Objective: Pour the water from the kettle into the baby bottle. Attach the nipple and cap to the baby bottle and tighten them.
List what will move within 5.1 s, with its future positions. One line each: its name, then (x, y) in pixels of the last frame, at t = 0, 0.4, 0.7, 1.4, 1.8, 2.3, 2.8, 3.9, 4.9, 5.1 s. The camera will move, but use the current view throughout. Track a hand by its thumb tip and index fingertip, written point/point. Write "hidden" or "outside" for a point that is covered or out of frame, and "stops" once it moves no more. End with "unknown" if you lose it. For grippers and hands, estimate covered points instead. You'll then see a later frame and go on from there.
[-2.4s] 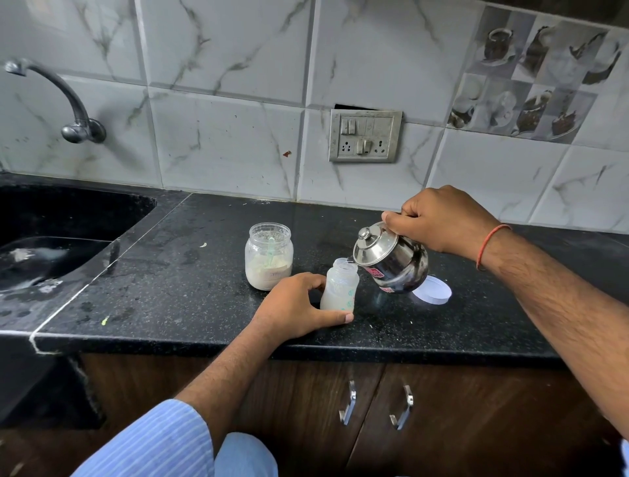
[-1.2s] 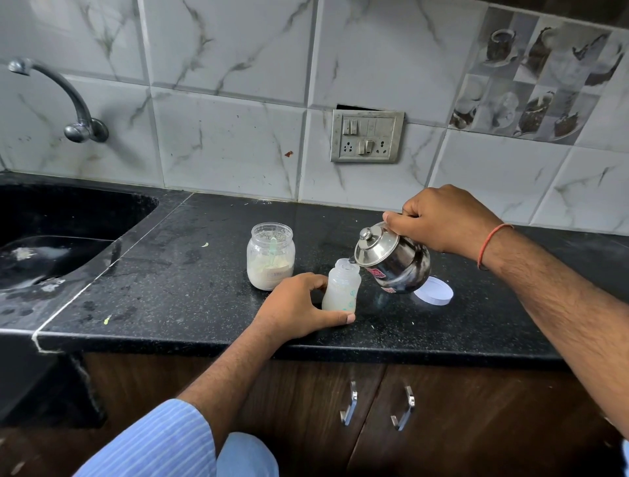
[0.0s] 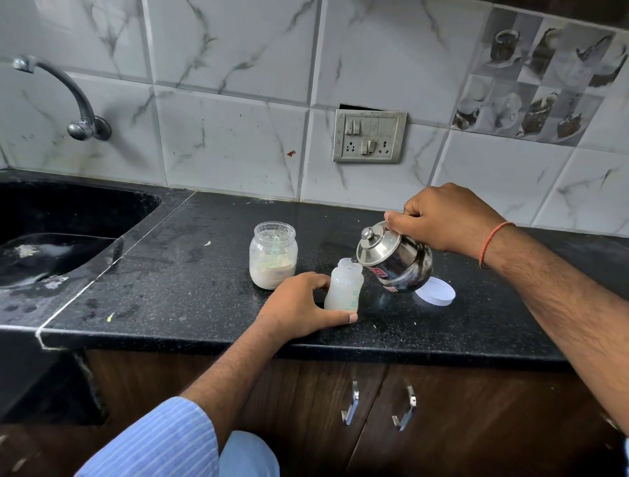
small steel kettle: (394, 258) (394, 257) (394, 257) (394, 257) (394, 257) (395, 258) (397, 274) (348, 255) (342, 250) (342, 250)
right hand: (386, 212)/(424, 234) (387, 212)/(425, 233) (386, 212)/(425, 233) (385, 211)/(426, 233) (385, 211)/(425, 232) (388, 213)/(428, 234) (410, 231)/(439, 261) (373, 235)/(373, 263) (393, 265)/(408, 250) (399, 265)/(413, 248)

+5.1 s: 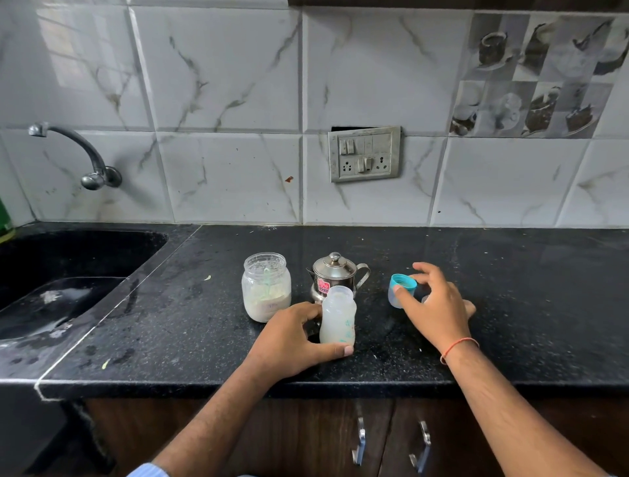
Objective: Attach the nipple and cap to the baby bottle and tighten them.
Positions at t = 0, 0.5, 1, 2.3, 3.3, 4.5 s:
bottle nipple with blue ring: (403, 283) (399, 276) (386, 282) (339, 291) stops
left hand: (351, 349)/(336, 325) (351, 349)/(335, 327) (350, 348)/(336, 316) stops
right hand: (399, 286)/(413, 267) (396, 282)/(411, 261) (380, 302)/(387, 264) (341, 305)/(347, 275) (346, 304)/(347, 274) (348, 300)/(345, 275)

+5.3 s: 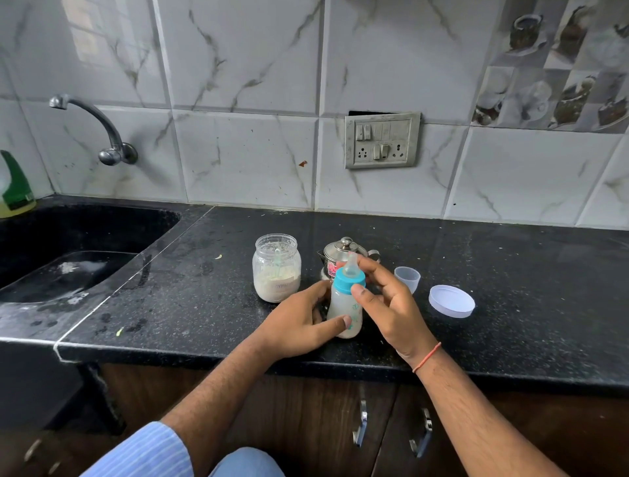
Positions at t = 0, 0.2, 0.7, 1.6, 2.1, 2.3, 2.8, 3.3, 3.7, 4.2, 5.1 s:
clear plastic bottle cap: (407, 278) (407, 278) (407, 278) (407, 278) (407, 278) (407, 278) (407, 278) (407, 278) (407, 278) (407, 278) (387, 269)
left hand: (349, 317)/(342, 294) (350, 320)/(339, 300) (357, 325)/(341, 294) (359, 320)/(346, 299) (357, 319)/(352, 297) (365, 319)/(348, 299) (366, 325)/(348, 301) stops
right hand: (352, 289)/(351, 263) (357, 286)/(354, 260) (357, 284)/(354, 259) (358, 281)/(354, 258) (360, 285)/(355, 262) (355, 277)/(355, 255) (355, 288)/(355, 265) (354, 282)/(357, 262) (357, 285)/(356, 263) (359, 282)/(358, 261) (383, 288)/(387, 260)

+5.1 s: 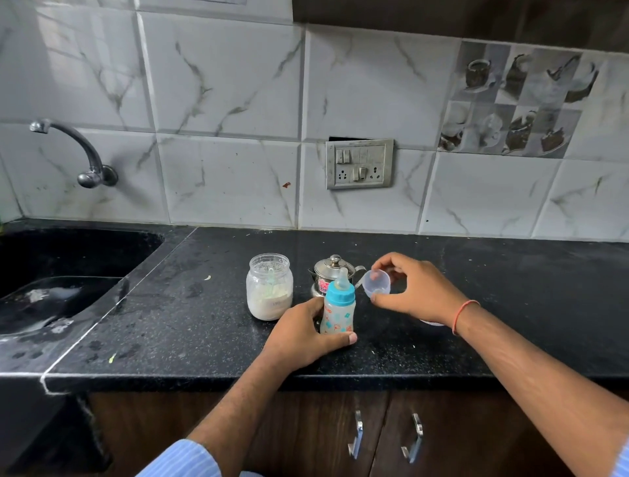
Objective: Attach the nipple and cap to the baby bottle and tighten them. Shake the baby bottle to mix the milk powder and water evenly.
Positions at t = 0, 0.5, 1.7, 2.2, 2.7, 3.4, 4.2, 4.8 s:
translucent baby bottle: (337, 319) (338, 319) (337, 318) (335, 314) (339, 313) (352, 308) (377, 287) (356, 311)
bottle nipple with blue ring: (340, 292) (340, 293) (340, 293) (337, 290) (341, 292) (369, 280) (408, 281) (375, 283)
clear plastic bottle cap: (375, 283) (348, 270) (340, 281) (337, 282) (343, 278) (378, 270) (420, 279) (381, 274)
left hand: (355, 337)/(336, 306) (356, 337)/(335, 304) (355, 336)/(337, 306) (355, 334)/(335, 309) (345, 335)/(339, 309) (362, 355)/(343, 303) (354, 347)/(328, 285) (308, 284)/(325, 298)
right hand: (373, 301)/(374, 275) (355, 291)/(336, 256) (343, 291)/(317, 265) (328, 294)/(314, 257) (325, 323)/(353, 251) (353, 294)/(387, 257) (376, 280)/(404, 271) (361, 290)/(383, 270)

